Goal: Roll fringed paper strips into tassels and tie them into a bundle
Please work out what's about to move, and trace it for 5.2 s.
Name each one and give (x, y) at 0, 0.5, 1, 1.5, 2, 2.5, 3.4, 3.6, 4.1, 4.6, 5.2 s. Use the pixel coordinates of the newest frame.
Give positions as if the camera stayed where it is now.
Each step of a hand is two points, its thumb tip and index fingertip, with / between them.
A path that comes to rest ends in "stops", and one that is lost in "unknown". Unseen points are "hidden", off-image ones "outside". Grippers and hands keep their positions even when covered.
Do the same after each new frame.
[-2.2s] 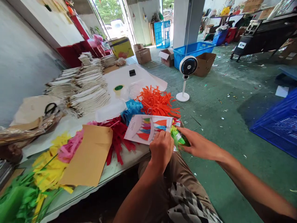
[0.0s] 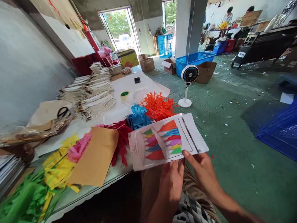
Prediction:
white printed bunting packet: (165, 142) (155, 188) (151, 197) (148, 198) (148, 196) (146, 199) (148, 195) (147, 193) (150, 191) stops
left hand: (170, 156)/(174, 146) (144, 181)/(131, 162) (140, 199)/(127, 187) (130, 198)/(127, 192) (131, 193)/(127, 194) (129, 190)/(124, 178) (141, 178)/(142, 174) (144, 175)/(139, 177) (146, 173)/(148, 165) (148, 165)/(152, 166) (144, 172)/(150, 166)
right hand: (183, 151)/(180, 145) (172, 164)/(165, 162) (166, 179)/(165, 167) (167, 184)/(164, 175) (167, 179)/(165, 177) (168, 182)/(164, 164) (159, 172)/(158, 170) (157, 171)/(158, 165) (157, 170)/(157, 163) (156, 165)/(153, 162) (160, 169)/(154, 166)

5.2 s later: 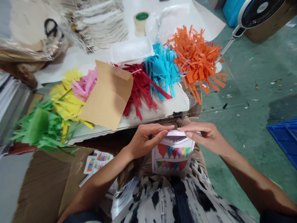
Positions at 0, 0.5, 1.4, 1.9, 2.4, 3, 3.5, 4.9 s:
white printed bunting packet: (173, 154) (174, 157) (171, 158) (169, 159) (172, 154) (174, 152) stops
left hand: (167, 133)/(175, 128) (172, 142)/(175, 133) (164, 138)/(168, 134) (164, 149)/(168, 139) (165, 141)/(166, 141) (172, 141)/(164, 141) (171, 138)/(163, 138) (180, 134)/(191, 132)
right hand: (186, 134)/(178, 130) (189, 142)/(179, 136) (184, 139)/(171, 136) (183, 142)/(168, 139) (187, 144)/(178, 134) (191, 142)/(185, 135) (190, 143)/(187, 138) (190, 139)/(189, 126)

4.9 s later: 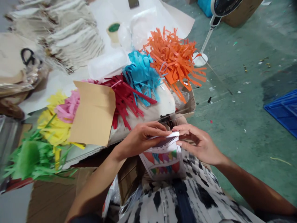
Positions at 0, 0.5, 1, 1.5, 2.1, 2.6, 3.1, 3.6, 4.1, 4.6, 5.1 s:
white printed bunting packet: (163, 158) (163, 157) (162, 157) (165, 160) (167, 159) (164, 162) (164, 161) (161, 164) (161, 167) (157, 165) (158, 163)
left hand: (166, 139)/(176, 136) (165, 139)/(174, 134) (160, 137)/(172, 132) (158, 152)/(173, 130) (166, 155)/(169, 142) (159, 151)/(167, 142) (161, 155)/(160, 141) (164, 158)/(161, 140) (163, 151)/(164, 144) (150, 154)/(157, 146) (149, 150)/(157, 143)
right hand: (177, 143)/(174, 129) (172, 143)/(168, 134) (174, 143)/(169, 131) (176, 142)/(172, 133) (181, 145)/(178, 131) (181, 143)/(173, 140) (180, 145)/(175, 139) (178, 142)/(173, 140) (171, 148)/(162, 144) (173, 147)/(165, 140) (176, 145)/(169, 144)

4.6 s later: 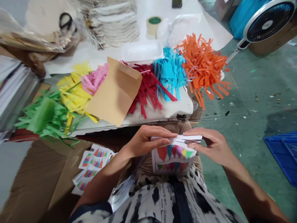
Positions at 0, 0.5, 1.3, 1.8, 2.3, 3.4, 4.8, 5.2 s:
white printed bunting packet: (173, 155) (173, 154) (173, 161) (171, 158) (171, 158) (169, 157) (177, 153) (180, 152)
left hand: (170, 143)/(179, 137) (169, 139)/(176, 136) (178, 155)/(186, 137) (173, 151)/(182, 136) (180, 152)/(181, 134) (174, 143)/(185, 139) (168, 141)/(174, 130) (164, 130)/(169, 124)
right hand: (188, 144)/(185, 135) (192, 143)/(188, 140) (187, 151)/(186, 142) (189, 146)/(185, 135) (191, 143)/(183, 134) (190, 145)/(189, 130) (196, 138)/(195, 133) (200, 130)/(199, 125)

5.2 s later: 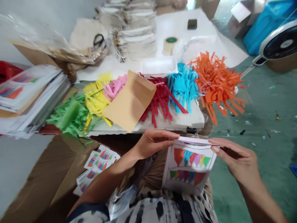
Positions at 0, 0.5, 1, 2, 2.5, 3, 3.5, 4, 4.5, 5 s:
white printed bunting packet: (188, 166) (194, 124) (193, 128) (193, 128) (193, 128) (192, 125) (180, 154) (183, 168) (180, 170) (179, 170)
tan paper sheet: (130, 102) (130, 102) (129, 107) (136, 112) (136, 79) (129, 82) stops
left hand: (176, 142)/(180, 136) (137, 88)/(139, 85) (133, 77)/(139, 74) (144, 73)/(145, 76) (140, 50)/(149, 50) (193, 97)/(192, 89) (189, 134)/(193, 125) (182, 153)/(197, 150) (185, 164)/(192, 153) (183, 160)/(190, 154)
right hand: (212, 146)/(211, 141) (211, 93)/(212, 90) (143, 81)/(144, 81) (151, 76)/(149, 78) (188, 74)/(191, 70) (202, 118)/(222, 100) (195, 148)/(224, 132) (195, 159)/(222, 134) (192, 158)/(215, 138) (193, 158)/(216, 141)

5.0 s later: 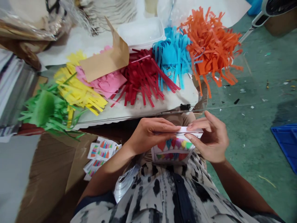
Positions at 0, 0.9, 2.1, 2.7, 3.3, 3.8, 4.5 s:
left hand: (176, 137)/(183, 130) (175, 136)/(182, 130) (180, 134)/(182, 130) (179, 135)/(183, 132) (181, 138)/(182, 130) (180, 140)/(185, 136) (171, 134)/(176, 117)
right hand: (186, 134)/(209, 112) (183, 131)/(189, 117) (183, 131)/(183, 130) (180, 131)/(181, 130) (185, 129)/(189, 123) (186, 139)/(183, 134) (194, 130)/(189, 123)

